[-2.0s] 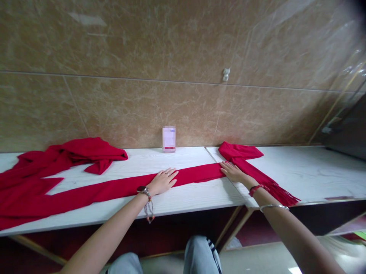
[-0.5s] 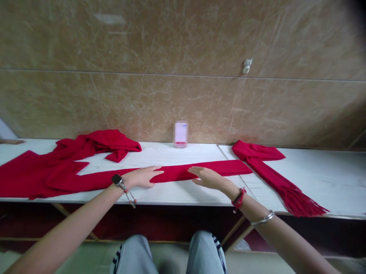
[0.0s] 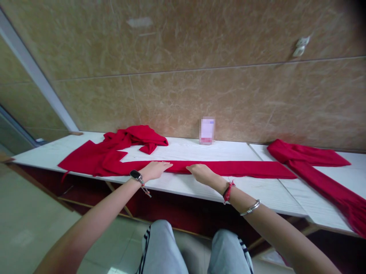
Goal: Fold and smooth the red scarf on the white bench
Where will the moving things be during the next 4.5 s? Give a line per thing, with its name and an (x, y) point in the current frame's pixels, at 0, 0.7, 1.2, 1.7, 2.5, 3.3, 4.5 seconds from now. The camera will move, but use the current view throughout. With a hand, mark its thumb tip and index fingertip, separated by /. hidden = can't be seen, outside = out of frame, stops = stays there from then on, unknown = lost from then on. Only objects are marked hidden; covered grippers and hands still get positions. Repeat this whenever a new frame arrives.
long red fringed scarf: (174, 167) (174, 167) (164, 166) (170, 167) (179, 166) (189, 164) (201, 159)
left hand: (160, 170)/(173, 166) (161, 171)/(174, 164) (121, 157)/(112, 157) (140, 159)/(136, 151) (172, 167)/(176, 159) (181, 170)/(185, 162) (193, 160)/(197, 157)
right hand: (193, 171)/(187, 171) (202, 173)/(190, 169) (186, 172)/(181, 163) unknown

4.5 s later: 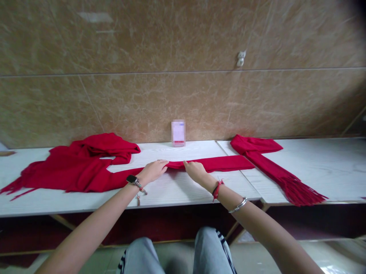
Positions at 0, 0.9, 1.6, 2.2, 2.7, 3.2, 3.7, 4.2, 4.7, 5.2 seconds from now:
long red fringed scarf: (173, 165) (151, 165) (160, 169) (159, 170) (159, 169) (161, 169) (162, 168) (163, 168) (163, 168) (160, 167)
left hand: (165, 167)/(169, 163) (216, 146)/(221, 138) (219, 164)/(229, 161) (207, 167)/(223, 162) (207, 169)/(223, 165) (214, 166)/(222, 167) (217, 165)/(221, 167) (218, 166)/(227, 167) (221, 167)/(224, 160) (218, 167)/(221, 169)
right hand: (189, 167)/(185, 164) (235, 144)/(233, 136) (244, 160)/(243, 153) (246, 160)/(242, 154) (245, 161)/(242, 156) (243, 166)/(233, 162) (245, 165)/(239, 164) (243, 165)/(238, 165) (226, 162)/(224, 156) (230, 161)/(229, 154)

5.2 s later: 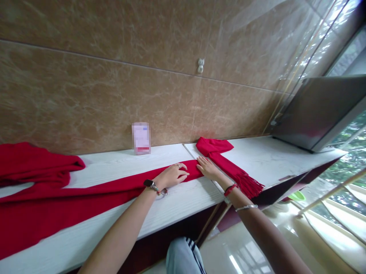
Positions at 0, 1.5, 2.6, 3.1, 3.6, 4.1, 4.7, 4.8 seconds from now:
long red fringed scarf: (112, 193) (104, 197) (90, 207) (90, 207) (77, 206) (104, 196) (105, 198) (104, 199)
left hand: (187, 177)/(189, 177) (183, 176)/(186, 167) (181, 170)/(180, 159) (162, 172)/(160, 160) (130, 194)/(137, 182) (115, 188)/(130, 181) (114, 199)/(123, 197) (115, 203)/(124, 200)
right hand: (197, 166)/(196, 159) (198, 167)/(195, 161) (190, 163)/(186, 155) (182, 168)/(178, 161) (148, 181)/(142, 179) (151, 188)/(142, 188) (156, 187)/(147, 190) (157, 186)/(148, 190)

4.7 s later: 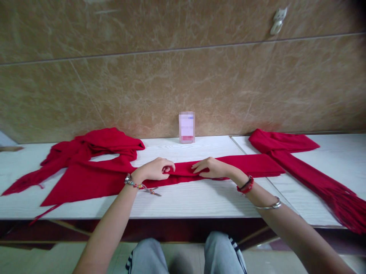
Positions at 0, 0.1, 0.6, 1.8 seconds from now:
left hand: (166, 176)/(173, 176) (166, 179)/(173, 178) (181, 184)/(186, 179) (204, 166)/(206, 164)
right hand: (201, 174)/(192, 175) (202, 174)/(194, 175) (203, 180)/(194, 178) (221, 168)/(215, 160)

